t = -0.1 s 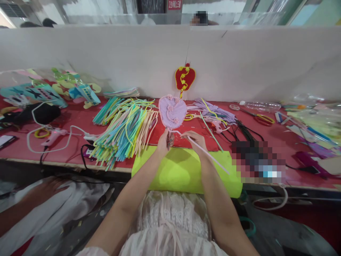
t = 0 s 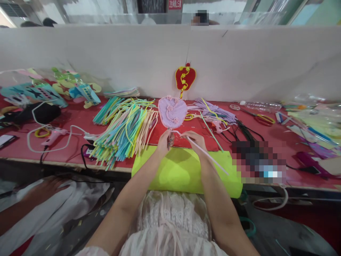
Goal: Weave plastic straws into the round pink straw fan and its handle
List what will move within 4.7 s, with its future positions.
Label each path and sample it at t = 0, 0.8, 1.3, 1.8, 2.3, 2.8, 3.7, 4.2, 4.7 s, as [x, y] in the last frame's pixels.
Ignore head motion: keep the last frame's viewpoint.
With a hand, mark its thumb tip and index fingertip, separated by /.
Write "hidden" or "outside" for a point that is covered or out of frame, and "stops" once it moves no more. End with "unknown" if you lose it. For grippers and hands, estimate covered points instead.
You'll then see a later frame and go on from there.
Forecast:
round pink and lilac woven fan: [173, 112] [178, 109] [184, 115] [191, 119] [193, 119] [190, 119] [193, 117] [196, 119] [197, 119]
long pale pink pipe cleaner: [201, 149] [201, 137] [134, 133] [135, 140] [138, 138] [140, 140] [148, 134] [144, 126] [142, 128]
left hand: [170, 129]/[171, 136] [173, 131]/[173, 135] [174, 135]/[173, 137] [176, 139]/[175, 141] [177, 139]/[175, 142] [177, 139]/[175, 141] [179, 135]/[177, 137] [178, 135]/[176, 134] [178, 135]/[177, 134]

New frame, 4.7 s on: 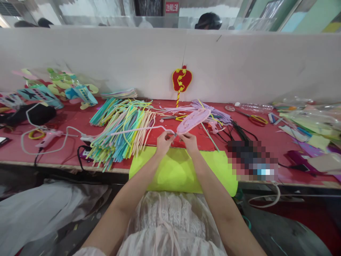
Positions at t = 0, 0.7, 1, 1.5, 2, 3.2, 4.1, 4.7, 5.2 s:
round pink and lilac woven fan: [193, 120] [187, 114] [187, 113] [189, 115] [190, 115] [190, 117] [189, 119] [195, 121] [195, 119]
long pale pink pipe cleaner: [140, 129] [148, 136] [148, 135] [148, 133] [148, 133] [144, 134] [144, 137] [146, 147] [147, 141]

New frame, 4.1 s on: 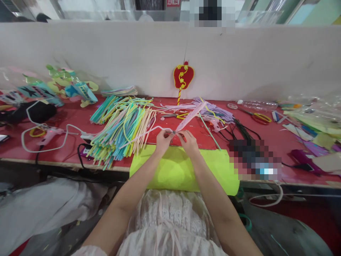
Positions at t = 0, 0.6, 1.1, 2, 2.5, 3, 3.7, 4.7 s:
round pink and lilac woven fan: [191, 117] [197, 119] [197, 117] [210, 126] [214, 121] [213, 119] [228, 127] [224, 119]
long pale pink pipe cleaner: [144, 135] [146, 146] [147, 140] [184, 160] [181, 157] [162, 148] [184, 133] [181, 136]
left hand: [175, 133]/[172, 133] [177, 134]/[175, 135] [177, 134]/[176, 135] [183, 140]/[186, 134] [187, 135]/[185, 135] [182, 135]/[181, 136] [184, 138]/[187, 137] [176, 134]/[174, 136]
right hand: [179, 136]/[176, 134] [180, 133]/[180, 135] [180, 133]/[179, 137] [186, 129]/[185, 130] [192, 125]/[189, 128] [193, 130]/[192, 134] [197, 129]/[196, 128] [197, 133]/[197, 133]

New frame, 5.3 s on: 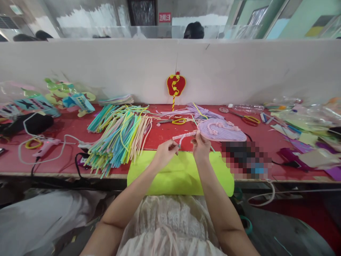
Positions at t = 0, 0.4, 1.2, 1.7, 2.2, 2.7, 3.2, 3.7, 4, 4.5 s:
round pink and lilac woven fan: [221, 131] [214, 126] [221, 134] [207, 126] [210, 123] [212, 123] [212, 123] [206, 119] [198, 109] [189, 105]
long pale pink pipe cleaner: [181, 140] [176, 144] [176, 141] [176, 149] [177, 152] [177, 153] [173, 147] [173, 144] [174, 145] [174, 148]
left hand: [179, 147]/[178, 150] [172, 144]/[170, 145] [174, 146]/[174, 149] [172, 148]/[173, 150] [174, 151]/[174, 153] [176, 153]/[177, 155] [171, 147]/[170, 150] [171, 147]/[170, 148] [171, 147]/[172, 150] [172, 148]/[174, 154]
right hand: [197, 132]/[196, 132] [195, 135]/[194, 136] [198, 134]/[197, 133] [193, 135]/[192, 135] [193, 137]/[192, 137] [192, 138]/[192, 137] [189, 135]/[187, 136] [186, 132]/[185, 133] [184, 129]/[183, 131] [182, 129]/[180, 129]

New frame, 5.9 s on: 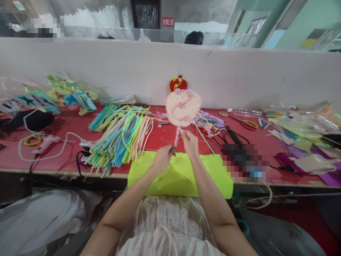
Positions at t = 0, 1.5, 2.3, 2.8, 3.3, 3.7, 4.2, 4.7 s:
round pink and lilac woven fan: [183, 108] [180, 113] [164, 109] [162, 110] [162, 112] [159, 110] [165, 114] [154, 111]
long pale pink pipe cleaner: [175, 148] [161, 164] [161, 156] [160, 156] [161, 155] [160, 156] [158, 159] [162, 148]
yellow-handled scissors: [166, 123] [166, 123] [166, 123] [166, 123] [175, 113] [175, 110] [187, 123] [192, 148]
left hand: [173, 150]/[176, 153] [176, 151]/[178, 153] [175, 141]/[172, 141] [173, 140]/[171, 141] [173, 140]/[171, 141] [171, 140]/[170, 140] [175, 143]/[172, 142] [172, 132]/[170, 132]
right hand: [182, 131]/[178, 130] [180, 132]/[176, 133] [171, 124]/[167, 129] unknown

